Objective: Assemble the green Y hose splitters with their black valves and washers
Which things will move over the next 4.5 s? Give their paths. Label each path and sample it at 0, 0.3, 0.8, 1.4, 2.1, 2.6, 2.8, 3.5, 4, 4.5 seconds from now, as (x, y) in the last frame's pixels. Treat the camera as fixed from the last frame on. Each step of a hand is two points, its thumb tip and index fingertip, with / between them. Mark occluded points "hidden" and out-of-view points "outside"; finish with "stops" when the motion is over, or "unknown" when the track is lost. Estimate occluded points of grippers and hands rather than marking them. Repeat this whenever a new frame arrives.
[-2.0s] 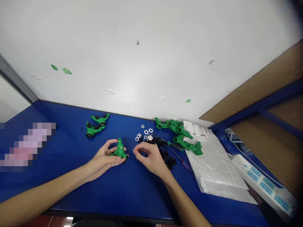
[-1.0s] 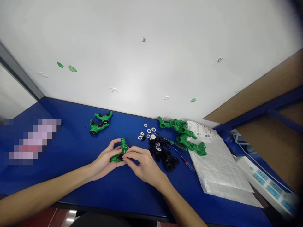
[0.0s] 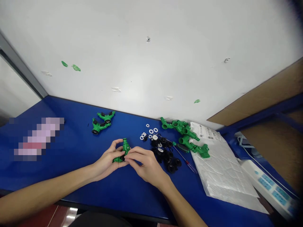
red and purple screwdriver: (187, 163) (187, 163) (187, 163) (187, 163) (187, 163) (187, 163) (187, 163) (148, 160) (145, 159) (142, 160)
left hand: (126, 150)/(125, 141) (126, 150)/(125, 141) (126, 151)/(125, 141) (126, 151)/(125, 141) (126, 151)/(125, 142) (125, 151)/(124, 142) (124, 149)/(124, 142) (124, 147)/(123, 134) stops
right hand: (128, 158)/(123, 161) (125, 159)/(121, 158) (126, 159)/(126, 163) (126, 161)/(122, 158) (125, 160)/(122, 160) (140, 156)/(139, 155) (183, 160)/(185, 158) (150, 164)/(146, 160) (147, 162)/(142, 159) (142, 161)/(138, 161)

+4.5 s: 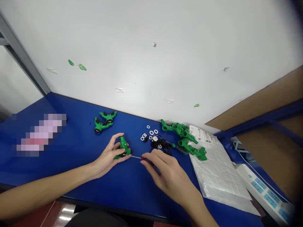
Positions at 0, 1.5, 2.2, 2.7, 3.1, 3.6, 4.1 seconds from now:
right hand: (144, 160)/(140, 161) (143, 159)/(143, 153) (143, 156)/(143, 153) (142, 161)/(140, 157) (143, 160)/(141, 157) (146, 160)/(142, 157) (140, 160)/(145, 163)

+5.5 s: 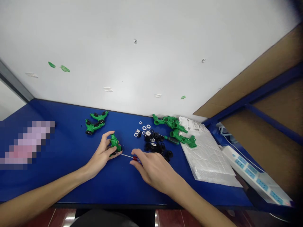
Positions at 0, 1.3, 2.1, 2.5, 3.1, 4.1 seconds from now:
green Y hose splitter: (115, 144) (121, 150) (123, 151) (122, 151) (120, 154) (119, 156)
red and purple screwdriver: (134, 158) (182, 152) stops
black valve knob: hidden hidden (143, 149) (128, 145) (125, 145) (122, 148)
left hand: (117, 144)/(114, 132) (122, 153)/(121, 131) (125, 156)/(123, 134) (126, 158)/(123, 134) (120, 141)/(126, 141) (119, 143)/(123, 140)
right hand: (131, 162)/(135, 159) (162, 154)/(160, 148) (142, 151)/(140, 148) (124, 148)/(129, 148) (124, 147)/(122, 144) (121, 150)/(123, 154)

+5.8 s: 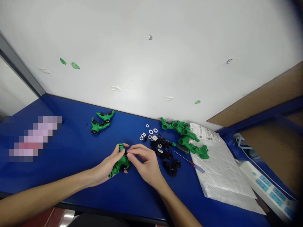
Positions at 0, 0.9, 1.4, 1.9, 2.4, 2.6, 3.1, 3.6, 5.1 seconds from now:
right hand: (129, 154)/(125, 155) (127, 153)/(123, 154) (158, 134)/(154, 135) (156, 135)/(154, 137) (144, 138)/(145, 140) (129, 156)/(129, 158) (128, 155)/(130, 157) (128, 153)/(128, 156) (128, 154)/(124, 151)

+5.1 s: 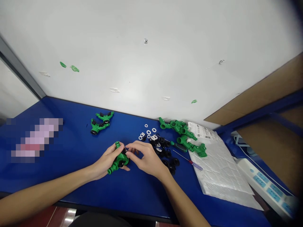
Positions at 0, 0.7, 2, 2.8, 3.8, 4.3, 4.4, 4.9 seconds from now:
green Y hose splitter: (120, 160) (120, 160) (119, 161) (118, 155) stops
red and purple screwdriver: (191, 162) (191, 162) (191, 162) (188, 154) (143, 145) (143, 147) stops
black valve knob: (124, 151) (124, 151) (124, 152) (122, 147) stops
left hand: (126, 143)/(126, 149) (127, 144)/(126, 151) (127, 144)/(126, 150) (124, 141)/(123, 146) (123, 138)/(122, 143) stops
right hand: (127, 152)/(123, 150) (127, 152)/(125, 153) (126, 151)/(126, 156) (193, 158)/(189, 154) (151, 147)/(144, 144) (144, 150)/(142, 144) (143, 149)/(144, 149) (144, 147)/(144, 148)

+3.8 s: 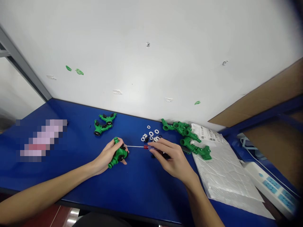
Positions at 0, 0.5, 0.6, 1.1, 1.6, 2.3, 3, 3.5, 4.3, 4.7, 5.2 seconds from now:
green Y hose splitter: (118, 154) (119, 155) (119, 155) (118, 155) (119, 156) (118, 155) (118, 157) (117, 157) (118, 161) (118, 156) (121, 154)
red and purple screwdriver: (146, 147) (145, 149) (145, 149) (145, 150) (146, 150) (144, 153) (143, 153) (144, 153) (145, 157) (144, 155) (146, 154)
black valve knob: (123, 147) (123, 148) (124, 148) (123, 149) (124, 150) (123, 150) (123, 151) (122, 150) (124, 154) (123, 149) (125, 148)
left hand: (125, 140)/(125, 145) (125, 141)/(124, 145) (125, 141)/(124, 145) (124, 141)/(123, 146) (125, 141)/(123, 146) (124, 142)/(122, 147) (124, 142)/(122, 148) (125, 142)/(123, 147) (126, 146)/(124, 151) (125, 144)/(123, 146) (124, 143)/(132, 144)
right hand: (153, 149)/(146, 146) (146, 152)/(144, 146) (145, 151)/(146, 151) (146, 149)/(146, 150) (147, 153)/(145, 147) (145, 155)/(143, 153) (141, 155)/(140, 153) (145, 154)/(143, 156) (145, 159)/(145, 161) (143, 154)/(143, 160) (143, 154)/(141, 152)

